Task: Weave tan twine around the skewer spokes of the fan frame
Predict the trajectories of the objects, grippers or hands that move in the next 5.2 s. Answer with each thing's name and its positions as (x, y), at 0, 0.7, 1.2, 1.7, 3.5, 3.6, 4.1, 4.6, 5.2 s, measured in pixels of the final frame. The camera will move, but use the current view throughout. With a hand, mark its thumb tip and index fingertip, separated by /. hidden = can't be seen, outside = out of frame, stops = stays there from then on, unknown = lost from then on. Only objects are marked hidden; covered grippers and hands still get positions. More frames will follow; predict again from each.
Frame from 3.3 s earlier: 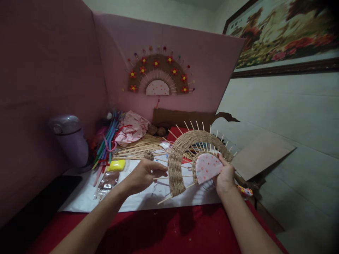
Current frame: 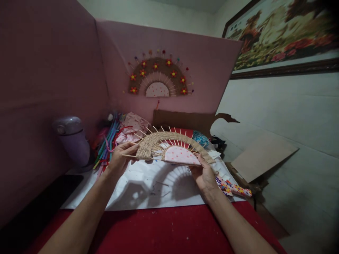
twine-woven skewer fan with pink dotted center: (175, 147) (166, 145) (159, 143) (155, 157) (156, 185) stops
left hand: (140, 145)/(139, 150) (130, 146)/(131, 149) (125, 146)/(125, 148) (119, 186)/(125, 185) (145, 226)/(149, 232) (148, 227)/(150, 239) (151, 213)/(155, 212) (152, 210)/(152, 211) (150, 210)/(148, 220)
right hand: (198, 154)/(198, 152) (190, 157)/(189, 157) (179, 160)/(182, 158) (171, 169)/(174, 167) unknown

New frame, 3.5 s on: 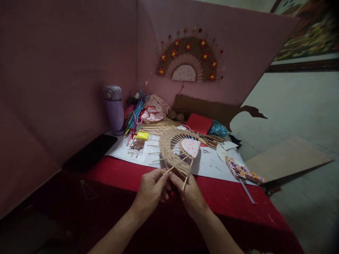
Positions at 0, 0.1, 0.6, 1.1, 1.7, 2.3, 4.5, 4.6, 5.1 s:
twine-woven skewer fan with pink dotted center: (180, 148) (180, 148) (182, 147) (183, 146) (182, 146) (180, 146) (180, 142) stops
gold-handled scissors: hidden hidden hidden hidden hidden hidden (223, 219) (215, 212) (199, 207)
left hand: (171, 173)/(172, 179) (172, 175)/(172, 184) (175, 166)/(178, 168) (178, 162)/(176, 166) (176, 162)/(173, 170) (173, 161)/(169, 168) (175, 161)/(175, 166) (176, 160)/(176, 166) (172, 159)/(173, 158)

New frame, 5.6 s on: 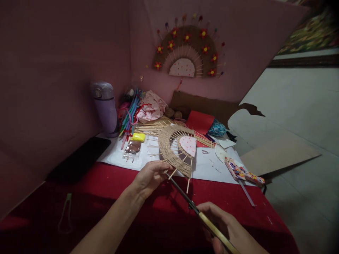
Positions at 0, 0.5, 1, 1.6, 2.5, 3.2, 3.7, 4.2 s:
gold-handled scissors: (198, 211) (198, 210) (198, 208) (199, 211) (197, 200) (196, 200) (195, 196) (196, 194)
left hand: (169, 167)/(171, 165) (169, 167)/(172, 167) (170, 169)/(173, 169) (171, 170)/(172, 171) (171, 171)/(174, 171) stops
right hand: (213, 243)/(196, 220) (211, 239)/(198, 218) (201, 236)/(196, 216) (201, 234)/(198, 221) (206, 233)/(203, 211) (204, 222)/(203, 211) (201, 217)/(198, 205) (202, 226)/(200, 200)

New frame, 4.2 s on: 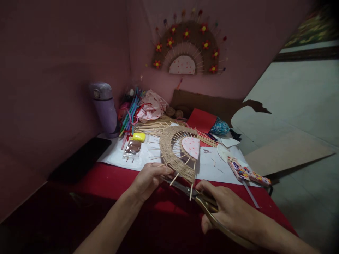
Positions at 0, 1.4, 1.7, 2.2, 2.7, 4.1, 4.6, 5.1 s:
twine-woven skewer fan with pink dotted center: (180, 148) (180, 148) (180, 148) (181, 149) (181, 148) (181, 149) (182, 156) (182, 156)
gold-handled scissors: (196, 195) (198, 196) (199, 196) (200, 196) (198, 194) hidden hidden (203, 206)
left hand: (172, 170)/(175, 171) (171, 171)/(174, 172) (173, 170)/(174, 171) (174, 170)/(175, 173) (173, 170)/(176, 171) (171, 179)/(172, 176) (170, 194)/(170, 188) (167, 192)/(160, 188)
right hand: (202, 229)/(200, 201) (205, 227)/(200, 204) (209, 224)/(201, 205) (208, 216)/(204, 206) (204, 209)/(202, 204) unknown

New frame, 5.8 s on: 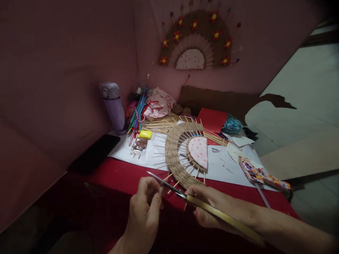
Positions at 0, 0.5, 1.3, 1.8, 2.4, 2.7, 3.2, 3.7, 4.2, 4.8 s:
twine-woven skewer fan with pink dotted center: (186, 153) (186, 153) (186, 153) (186, 153) (186, 153) (185, 155) (196, 152) (246, 179) (296, 185) (239, 105)
gold-handled scissors: (186, 198) (186, 197) (195, 188) (230, 162) (213, 143) (211, 140) hidden hidden hidden hidden
left hand: (162, 192)/(159, 191) (160, 194)/(159, 189) (158, 193)/(162, 189) (157, 186)/(158, 177) (154, 189)/(154, 194) (163, 191)/(167, 187) (154, 141)/(149, 135) (180, 131)/(177, 129) (188, 125)/(191, 121) (181, 138)/(186, 133)
right hand: (191, 219)/(190, 206) (188, 217)/(190, 205) (202, 212)/(197, 195) (236, 170)/(234, 164) (209, 145)/(212, 144) (199, 150)/(205, 145) (207, 145)/(210, 151) (245, 164)/(246, 165) (292, 169)/(280, 168) (240, 117)/(226, 115)

